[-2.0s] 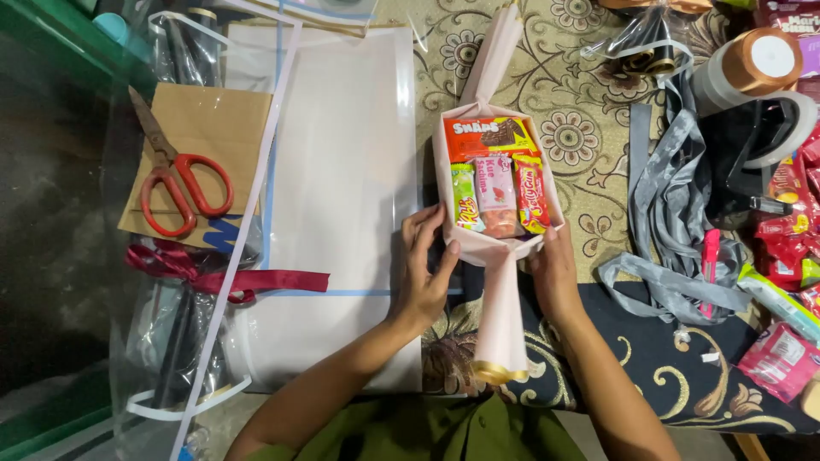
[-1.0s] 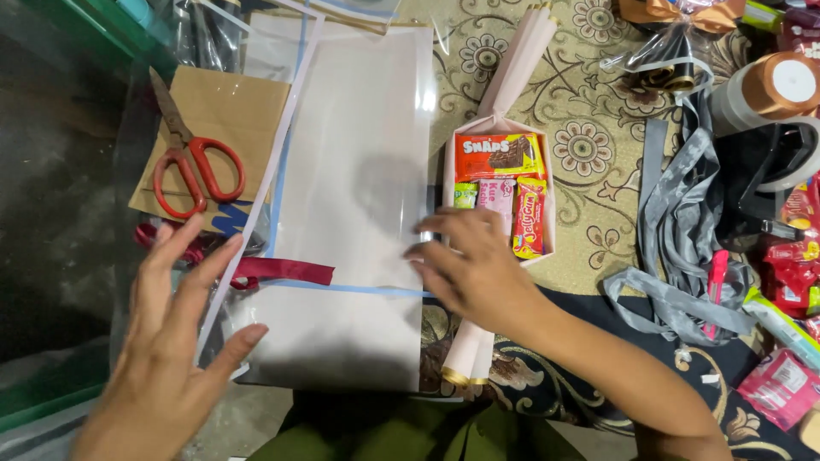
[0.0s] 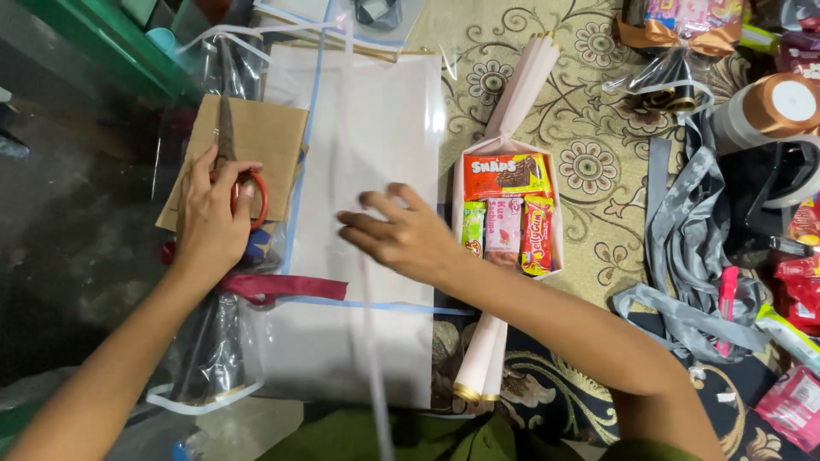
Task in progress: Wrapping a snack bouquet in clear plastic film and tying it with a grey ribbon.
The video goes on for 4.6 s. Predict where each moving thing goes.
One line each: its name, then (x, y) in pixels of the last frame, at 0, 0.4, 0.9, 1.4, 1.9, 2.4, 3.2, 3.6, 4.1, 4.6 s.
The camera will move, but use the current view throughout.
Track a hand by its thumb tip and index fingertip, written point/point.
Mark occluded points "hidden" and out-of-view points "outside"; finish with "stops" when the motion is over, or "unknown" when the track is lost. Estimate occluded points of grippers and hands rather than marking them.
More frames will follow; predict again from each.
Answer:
clear plastic film with pale pink border: (301, 230) (461, 221) (511, 230) (510, 233) (521, 213) (513, 210) (519, 217) (519, 210) (510, 220) (511, 214)
red-handled scissors: (227, 164) (232, 158) (212, 155) stops
left hand: (250, 188)/(256, 169) (245, 184)/(252, 163) (283, 211)/(286, 184) (487, 278)/(498, 228) (487, 243)/(478, 193) (475, 239)/(475, 193) (522, 350)/(531, 273) (485, 240)/(475, 189) (476, 244)/(458, 199) (426, 199)/(426, 177)
right hand: (346, 229)/(349, 233) (562, 233)/(542, 242) (591, 243)/(586, 236) (549, 233)/(555, 193) (560, 225)/(580, 179) (548, 232)/(562, 195) (499, 129)/(514, 93) (562, 191)/(574, 161) (528, 227)/(548, 187) (544, 229)/(559, 188)

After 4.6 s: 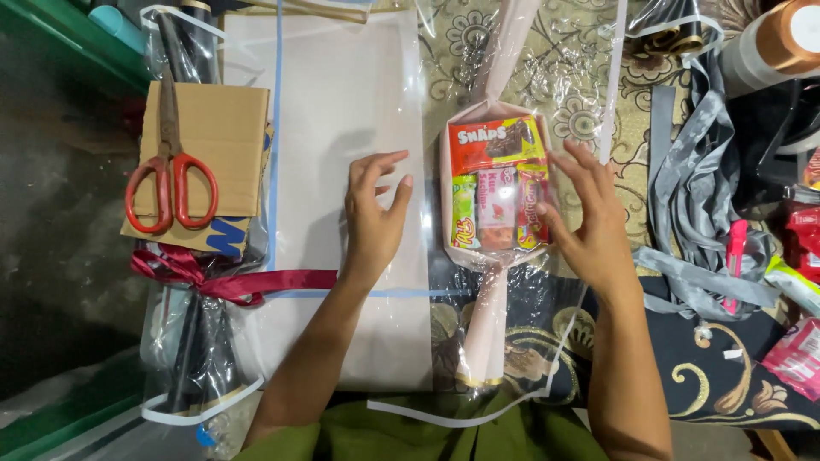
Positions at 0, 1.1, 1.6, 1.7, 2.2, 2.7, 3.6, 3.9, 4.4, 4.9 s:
pink paper-wrapped snack bouquet: (497, 183) (500, 182) (510, 180) (509, 181) (553, 169) (524, 165) (511, 160) stops
clear plastic film with pale pink border: (500, 192) (505, 193) (510, 197) (511, 195) (567, 189) (509, 195) (501, 188) stops
left hand: (408, 181)/(406, 156) (442, 202)/(417, 183) (409, 172)/(451, 181) (428, 178)/(477, 193) (460, 260)/(501, 199) (492, 241)/(510, 215) (483, 129)/(474, 105) (498, 78)/(496, 66) (499, 77)/(505, 62) (492, 81)/(516, 62)
right hand: (537, 203)/(551, 156) (466, 246)/(483, 192) (487, 236)/(503, 180) (496, 234)/(507, 177) (507, 213)/(513, 166) (513, 214)/(521, 185) (587, 127)/(581, 125) (543, 42)/(544, 51) (522, 57)/(529, 63) (523, 65)/(526, 53)

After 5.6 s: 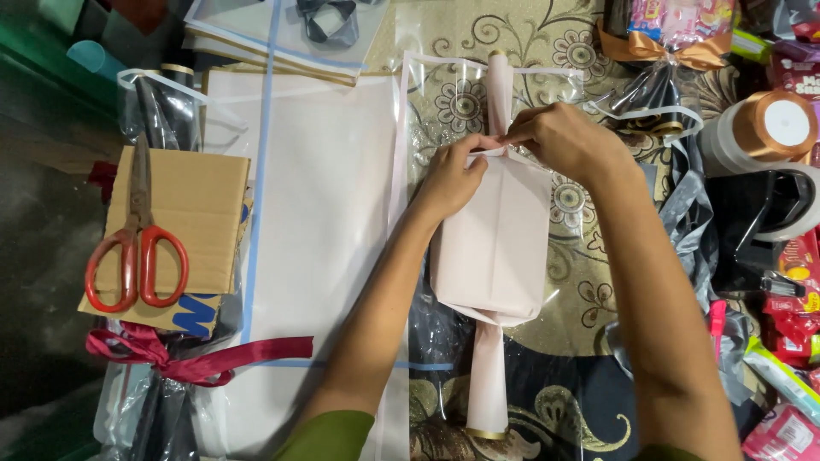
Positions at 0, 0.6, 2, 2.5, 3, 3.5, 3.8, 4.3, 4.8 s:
pink paper-wrapped snack bouquet: (491, 234) (491, 234) (488, 263) (494, 264) stops
clear plastic film with pale pink border: (487, 254) (487, 254) (487, 254) (487, 254) (487, 261) (490, 263) (502, 259) stops
left hand: (482, 159)/(497, 143) (483, 163)/(479, 141) (440, 152)/(445, 125) (412, 267)/(377, 231) (423, 268)/(407, 265) (424, 269)/(416, 244) (439, 273)/(441, 243) (455, 284)/(452, 242) (453, 282)/(456, 237)
right hand: (521, 141)/(506, 145) (526, 148)/(503, 153) (459, 281)/(473, 218) (506, 285)/(535, 223) (507, 287)/(531, 228) stops

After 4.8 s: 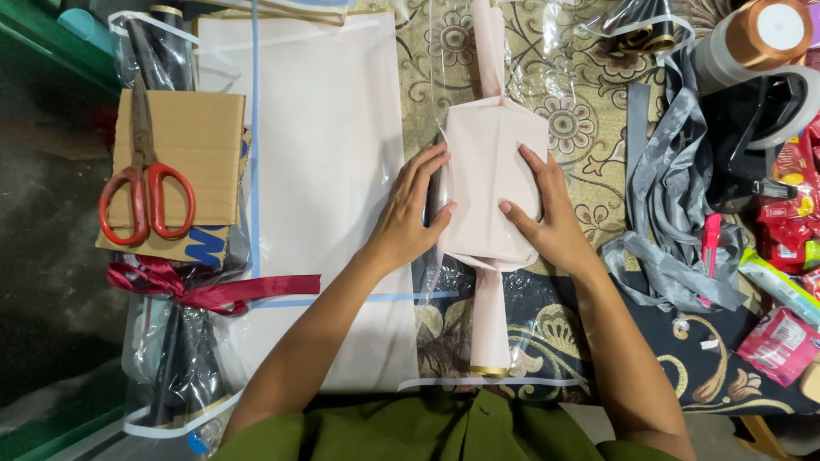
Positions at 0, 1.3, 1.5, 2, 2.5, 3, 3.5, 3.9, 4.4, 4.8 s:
left hand: (450, 202)/(450, 156) (452, 203)/(458, 168) (451, 203)/(457, 168) (450, 205)/(445, 178) (452, 202)/(455, 164) (537, 308)/(551, 273) (531, 445)/(576, 451) (437, 195)/(435, 153) (443, 213)/(461, 172) (447, 233)/(446, 166)
right hand: (500, 203)/(522, 144) (499, 204)/(530, 138) (513, 187)/(533, 137) (424, 117)/(456, 97) (440, 88)/(452, 96) (439, 78)/(454, 91) (441, 83)/(455, 99) (447, 76)/(452, 95) (519, 190)/(533, 135) (521, 262)/(549, 142)

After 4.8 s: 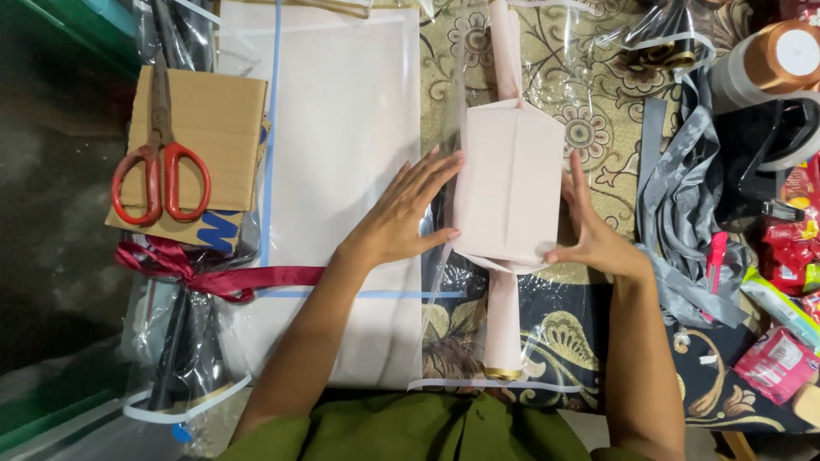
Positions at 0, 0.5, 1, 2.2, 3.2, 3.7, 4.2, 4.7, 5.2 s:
left hand: (460, 235)/(464, 168) (463, 231)/(462, 166) (461, 232)/(460, 164) (464, 232)/(463, 166) (463, 230)/(463, 168) (466, 232)/(465, 169) (447, 209)/(464, 171) (459, 215)/(468, 177) (457, 217)/(464, 173)
right hand: (532, 269)/(567, 152) (533, 278)/(564, 158) (528, 275)/(549, 168) (523, 277)/(544, 169) (447, 97)/(453, 110) (461, 98)/(466, 104) (550, 159)/(561, 146) (551, 176)/(544, 169) (550, 174)/(540, 171)

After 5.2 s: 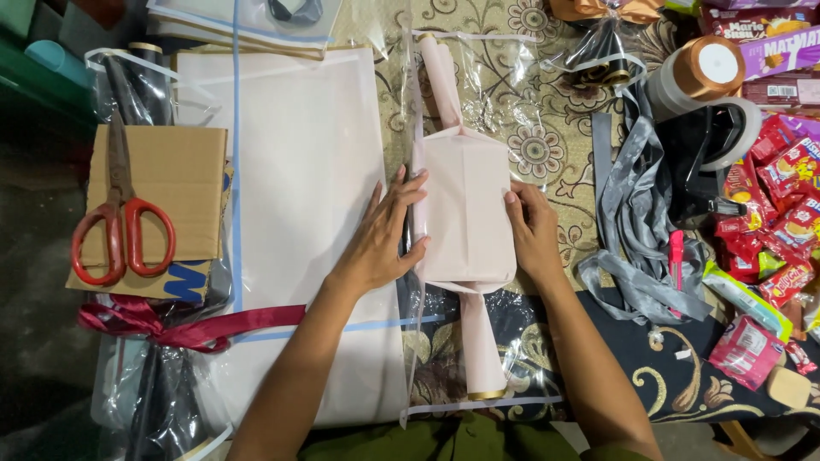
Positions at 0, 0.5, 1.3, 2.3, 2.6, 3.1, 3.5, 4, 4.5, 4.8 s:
left hand: (427, 241)/(428, 198) (418, 235)/(426, 203) (411, 225)/(422, 191) (424, 241)/(420, 184) (424, 243)/(419, 182) (425, 241)/(420, 182) (425, 241)/(422, 181) (427, 242)/(424, 183) stops
right hand: (510, 191)/(502, 188) (510, 192)/(504, 186) (508, 192)/(509, 175) (498, 199)/(500, 183) (513, 195)/(507, 183) (519, 212)/(539, 205) (527, 218)/(553, 178) (499, 223)/(507, 176) (626, 186)/(638, 164) (745, 167)/(762, 157)

